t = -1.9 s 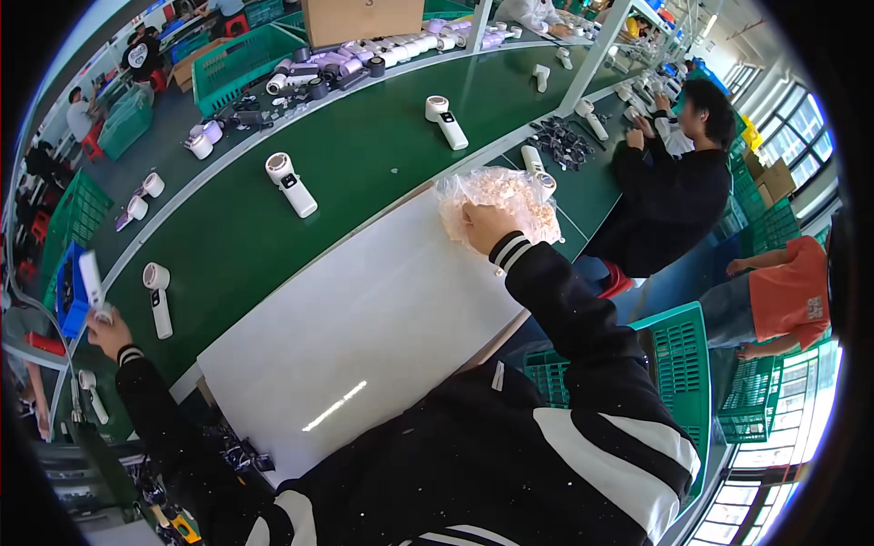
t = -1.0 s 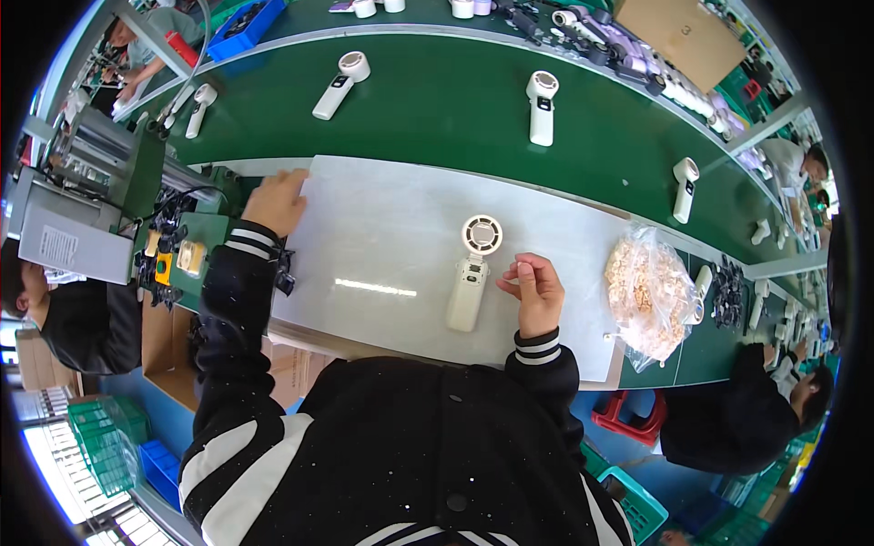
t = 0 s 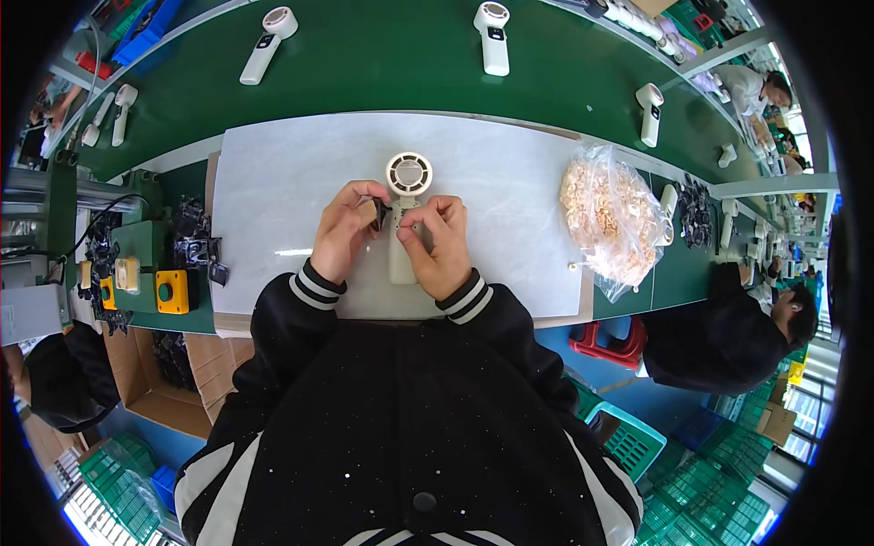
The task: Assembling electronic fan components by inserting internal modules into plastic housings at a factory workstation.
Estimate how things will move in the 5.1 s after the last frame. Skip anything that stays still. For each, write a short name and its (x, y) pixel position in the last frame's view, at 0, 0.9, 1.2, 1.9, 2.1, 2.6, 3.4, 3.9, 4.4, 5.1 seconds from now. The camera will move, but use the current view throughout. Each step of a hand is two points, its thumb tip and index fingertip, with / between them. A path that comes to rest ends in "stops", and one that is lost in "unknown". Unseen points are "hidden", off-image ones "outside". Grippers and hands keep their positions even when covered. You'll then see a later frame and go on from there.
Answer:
white handheld fan: (406, 212) (409, 215) (408, 216) (426, 187) (424, 186) (421, 193) (405, 212) (391, 196) (538, 47) (538, 47)
small black display cover: (378, 212) (405, 212) (404, 207) (420, 206) (425, 205) (439, 204) (384, 216) (352, 193) (525, 21) (525, 21)
left hand: (374, 216)/(379, 195) (389, 209)/(384, 197) (390, 215)/(388, 195) (411, 212)/(415, 186) (406, 190)/(413, 178) (377, 143)/(402, 140) (347, 127)/(402, 146) (313, 115)/(375, 122) (384, 143)/(382, 118) (419, 160)/(415, 128)
right hand: (407, 234)/(409, 225) (413, 220)/(425, 222) (416, 219)/(425, 202) (424, 209)/(429, 186) (431, 203)/(436, 189) (423, 207)/(435, 177) (388, 230)/(394, 195) (370, 268)/(372, 251) (456, 111)/(475, 101) unknown

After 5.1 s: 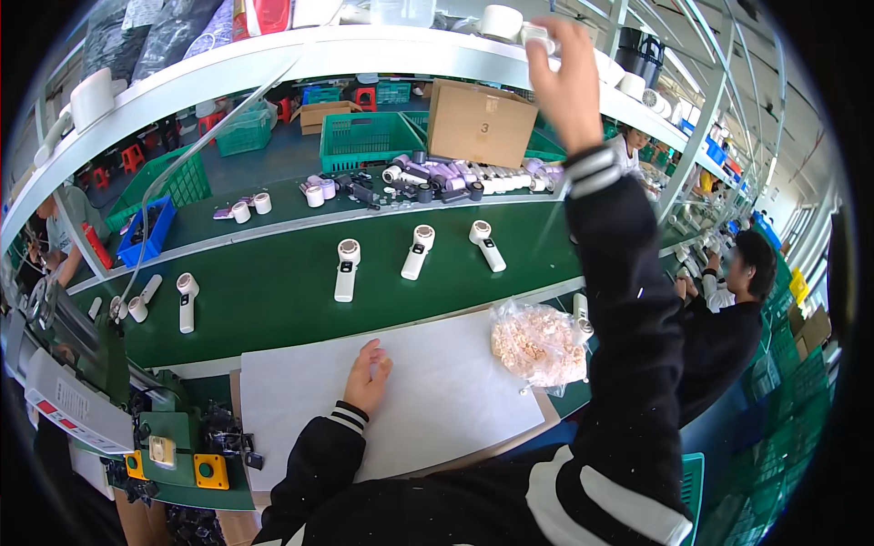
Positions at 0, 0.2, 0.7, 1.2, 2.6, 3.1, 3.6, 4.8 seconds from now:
white handheld fan: (541, 40) (541, 40) (507, 13) outside (394, 373) (396, 374) stops
white handheld fan: (79, 112) (79, 112) (79, 112) (79, 112) (75, 123) (52, 166) (15, 307) (360, 402)
left hand: (387, 364)/(377, 343) (396, 369)/(386, 348) (401, 374)/(396, 358) (403, 371)/(398, 356) (76, 160)/(69, 166) unknown
right hand: (534, 42)/(540, 25) (490, 7)/outside (485, 13)/(523, 19) outside/(594, 5) (415, 391)/(425, 371) (408, 401)/(412, 367) (412, 377)/(417, 352) (436, 360)/(441, 345)

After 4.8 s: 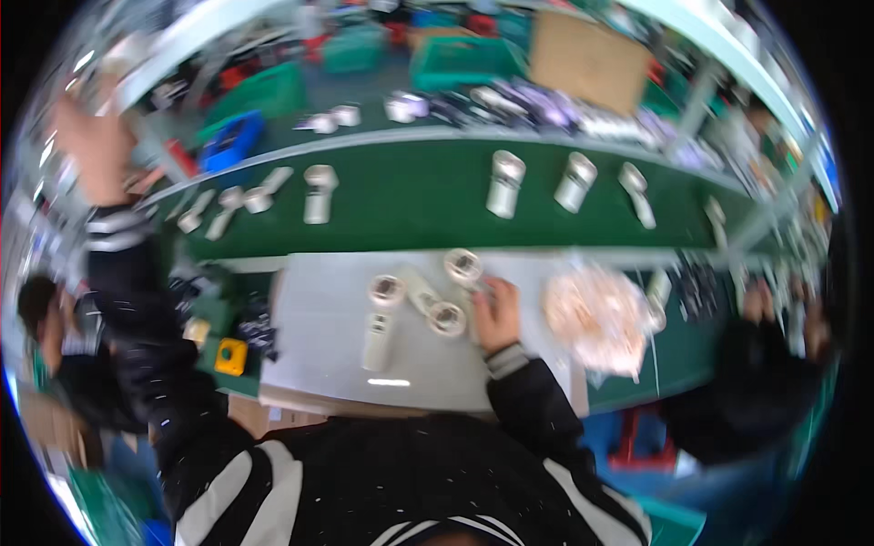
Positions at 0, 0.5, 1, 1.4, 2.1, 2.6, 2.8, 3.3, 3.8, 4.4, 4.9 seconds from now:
white handheld fan: (430, 302) (430, 302) (430, 302) (430, 302) (430, 302) (430, 302) (430, 302) (481, 278) (491, 298) stops
white handheld fan: (381, 321) (381, 321) (381, 321) (381, 321) (381, 321) (403, 323) (413, 322) (452, 335) (458, 317) stops
white handheld fan: hidden hidden hidden (318, 303) (336, 313) (376, 305) (389, 303) (423, 298) (372, 317) stops
small black display cover: hidden hidden hidden hidden hidden hidden hidden hidden hidden (297, 293) (356, 311)
right hand: (480, 298)/(490, 283) (473, 295)/(480, 283) (594, 272)/(595, 266) (589, 302)/(582, 296) (582, 295)/(585, 292) (560, 251)/(558, 253) (429, 252)/(434, 253) (445, 280)/(441, 277) (380, 331)/(381, 326) (380, 326)/(379, 321) (381, 322)/(386, 309)

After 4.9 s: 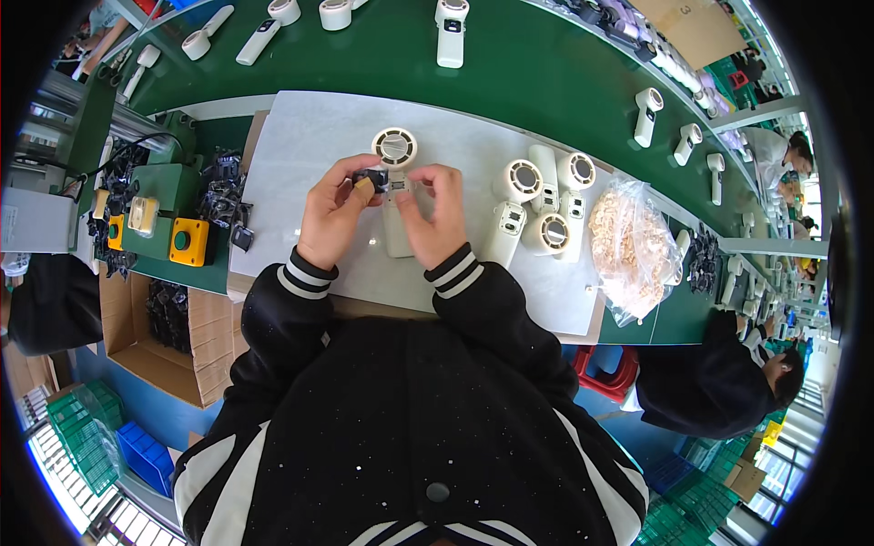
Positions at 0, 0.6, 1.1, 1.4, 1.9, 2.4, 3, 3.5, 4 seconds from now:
white handheld fan: (396, 191) (396, 192) (421, 164) (422, 166) (440, 139) (513, 48) stops
white handheld fan: (341, 11) (341, 11) (341, 11) (341, 11) (341, 11) (341, 11) (427, 13) (398, 218) (398, 218)
small black display cover: (371, 179) (397, 187) (424, 175) (420, 178) hidden hidden hidden hidden hidden
left hand: (372, 184)/(377, 169) (384, 192)/(377, 178) (411, 198)/(405, 157) (410, 194)/(410, 159) (428, 153)/(428, 138) (450, 35)/(449, 26) (383, 49)/(383, 25) (350, 183)/(388, 160) (221, 168)/(219, 151)
right hand: (403, 196)/(414, 181) (408, 184)/(422, 183) (428, 191)/(428, 163) (432, 187)/(435, 156) (443, 155)/(444, 139) (636, 218)/(638, 205) (631, 262)/(625, 253) (618, 240)/(622, 239) (637, 243)/(640, 242)

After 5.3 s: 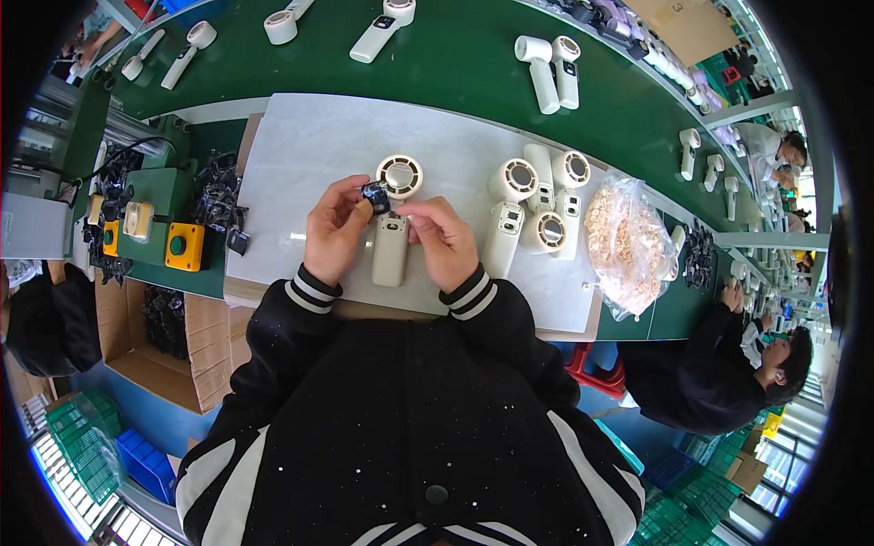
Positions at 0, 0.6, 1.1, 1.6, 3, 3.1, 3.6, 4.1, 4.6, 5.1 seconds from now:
white handheld fan: (393, 221) (393, 221) (393, 216) (397, 216) (428, 23) (441, 21) (493, 36) stops
white handheld fan: (287, 22) (287, 22) (287, 22) (287, 22) (287, 22) (287, 22) (388, 2) (399, 206) stops
small black display cover: (376, 197) (368, 202) (391, 210) (397, 207) hidden hidden hidden hidden hidden hidden
left hand: (368, 206)/(370, 179) (356, 209)/(359, 183) (378, 218)/(384, 192) (385, 217)/(382, 199) (405, 28)/(395, 14) (409, 23)/(407, 6) (352, 42)/(338, 27) (368, 185)/(413, 167) (221, 175)/(226, 150) (227, 154)/(223, 145)
right hand: (412, 221)/(403, 213) (394, 224)/(400, 212) (399, 222)/(411, 220) (406, 219)/(413, 203) (621, 214)/(640, 196) (643, 240)/(653, 228) (613, 252)/(620, 240) (606, 242)/(610, 236) (607, 246)/(611, 244) (623, 250)/(622, 244)

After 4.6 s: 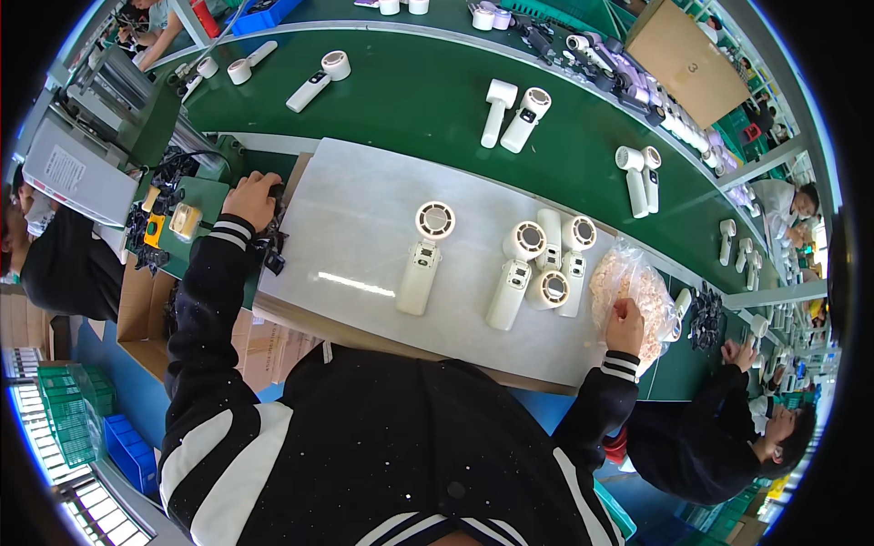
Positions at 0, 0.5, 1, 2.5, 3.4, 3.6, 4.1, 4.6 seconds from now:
white handheld fan: (425, 257) (425, 257) (425, 257) (425, 257) (427, 255) (427, 255) (442, 232) (483, 167)
small black display cover: hidden (265, 180) (373, 216) (403, 248) (426, 251) (427, 249) (437, 247) (482, 185)
left hand: (267, 201)/(275, 180) (276, 184)/(273, 175) (369, 227)/(372, 215) (395, 247)/(398, 232) (411, 254)/(413, 233) (414, 258)/(414, 238) (424, 256)/(432, 227) (473, 174)/(476, 162)
right hand: (614, 309)/(617, 308) (628, 313)/(628, 308) (627, 308)/(629, 308) (426, 264)/(423, 259) (437, 255)/(445, 255) (439, 258)/(443, 249) (446, 251)/(452, 228) (502, 200)/(511, 179)

